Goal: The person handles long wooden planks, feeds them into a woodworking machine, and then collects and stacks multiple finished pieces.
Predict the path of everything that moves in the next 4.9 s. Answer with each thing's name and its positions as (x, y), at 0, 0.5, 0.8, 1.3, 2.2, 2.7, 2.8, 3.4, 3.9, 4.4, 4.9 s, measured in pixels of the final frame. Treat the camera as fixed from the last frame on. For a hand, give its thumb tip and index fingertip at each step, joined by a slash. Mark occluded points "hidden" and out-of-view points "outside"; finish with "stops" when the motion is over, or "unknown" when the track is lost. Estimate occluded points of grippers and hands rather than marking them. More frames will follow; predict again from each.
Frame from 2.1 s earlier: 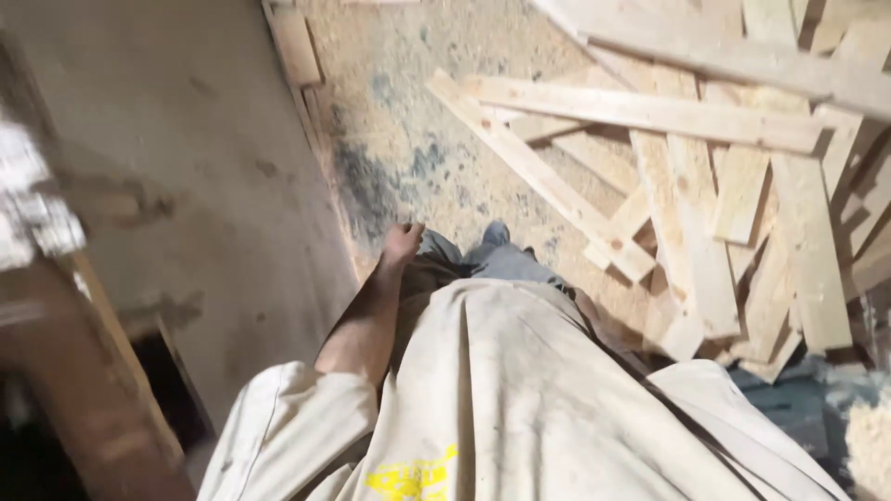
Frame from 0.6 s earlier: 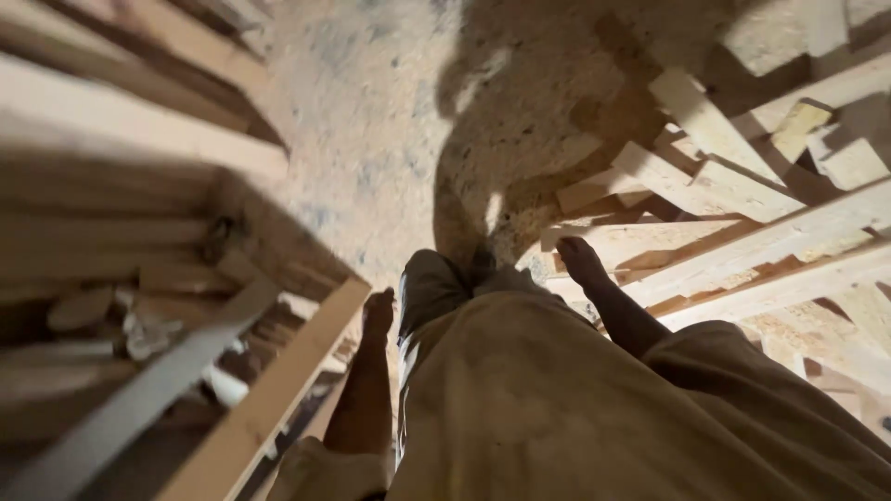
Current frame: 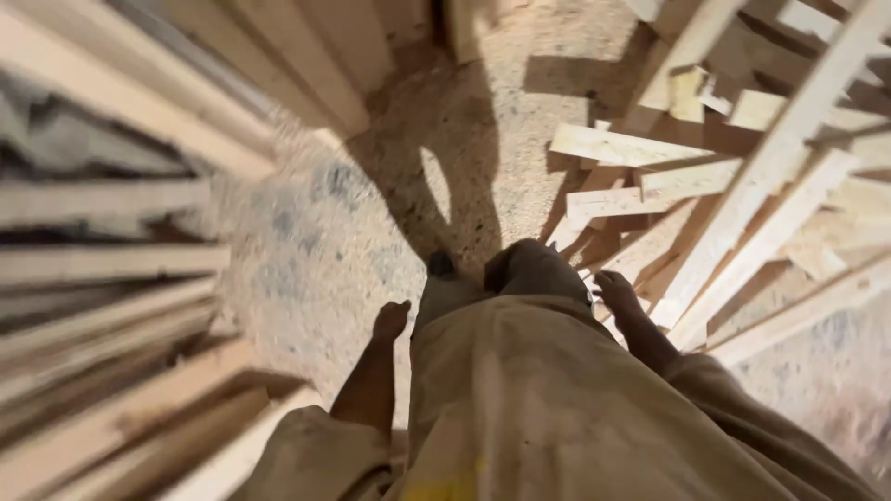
left hand: (415, 298)/(411, 303) (463, 90)/(454, 99) outside outside outside outside outside outside outside outside outside
right hand: (592, 272)/(591, 271) (629, 193)/(625, 203) (683, 82)/(673, 87) (667, 61)/(658, 67) outside outside outside outside outside outside outside

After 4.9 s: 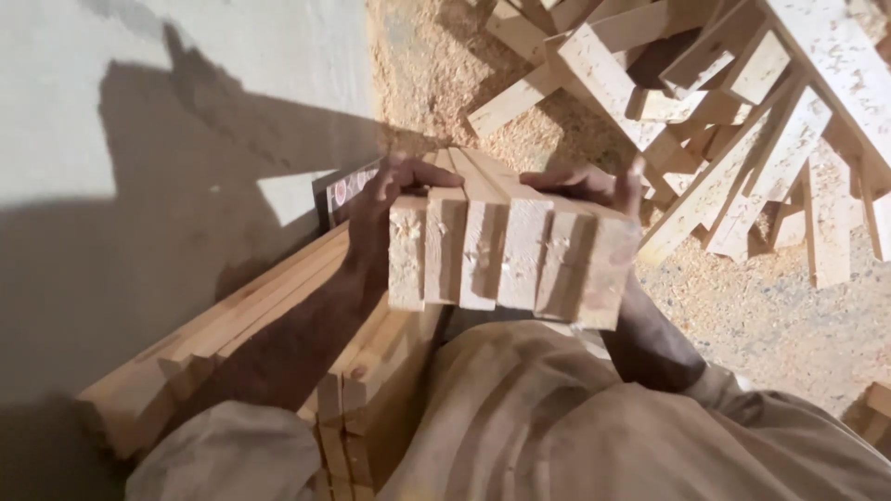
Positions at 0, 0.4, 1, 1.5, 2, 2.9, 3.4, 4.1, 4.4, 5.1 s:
bundle of long wooden planks: (501, 230) (604, 345) outside outside outside outside outside outside outside hidden
left hand: (394, 152)/(447, 180) (537, 306)/(588, 330) outside outside outside outside outside unknown
right hand: (642, 160)/(553, 180) (866, 403)/(697, 362) outside outside outside outside outside unknown

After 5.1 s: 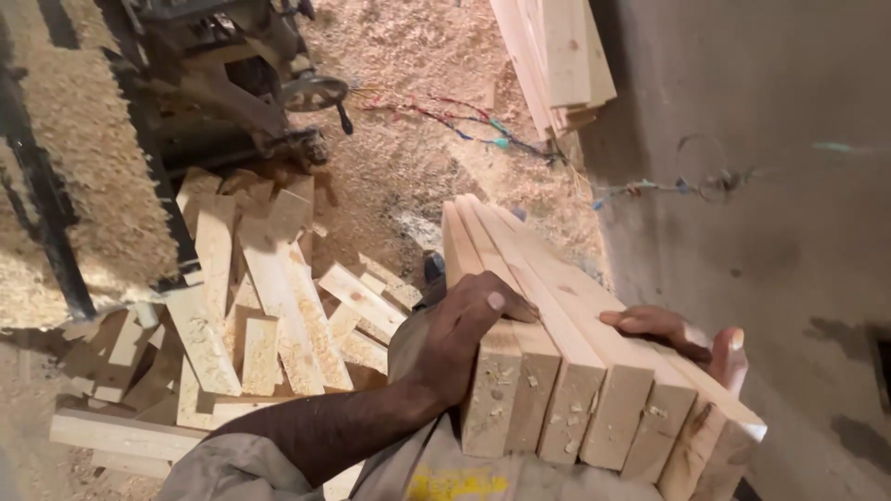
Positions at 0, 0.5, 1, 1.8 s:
bundle of long wooden planks: (553, 317) outside outside outside
left hand: (495, 296)/(523, 319) outside outside outside
right hand: (743, 327)/(628, 334) outside outside outside

